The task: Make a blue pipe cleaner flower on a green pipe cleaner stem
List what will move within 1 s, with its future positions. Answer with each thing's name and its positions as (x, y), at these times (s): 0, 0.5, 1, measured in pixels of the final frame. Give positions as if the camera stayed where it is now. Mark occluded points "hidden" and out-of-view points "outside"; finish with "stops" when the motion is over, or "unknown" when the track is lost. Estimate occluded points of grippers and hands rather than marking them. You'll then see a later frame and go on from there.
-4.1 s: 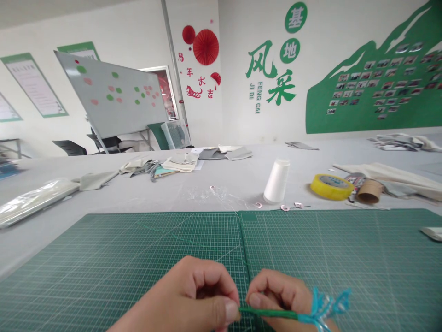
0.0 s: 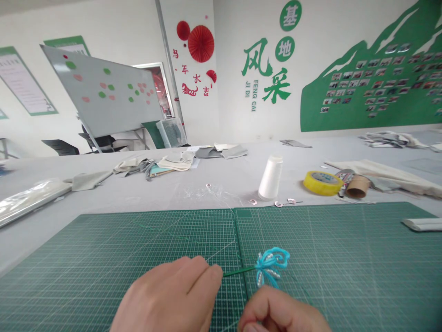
blue pipe cleaner flower with green stem: hidden (260, 258) (272, 288)

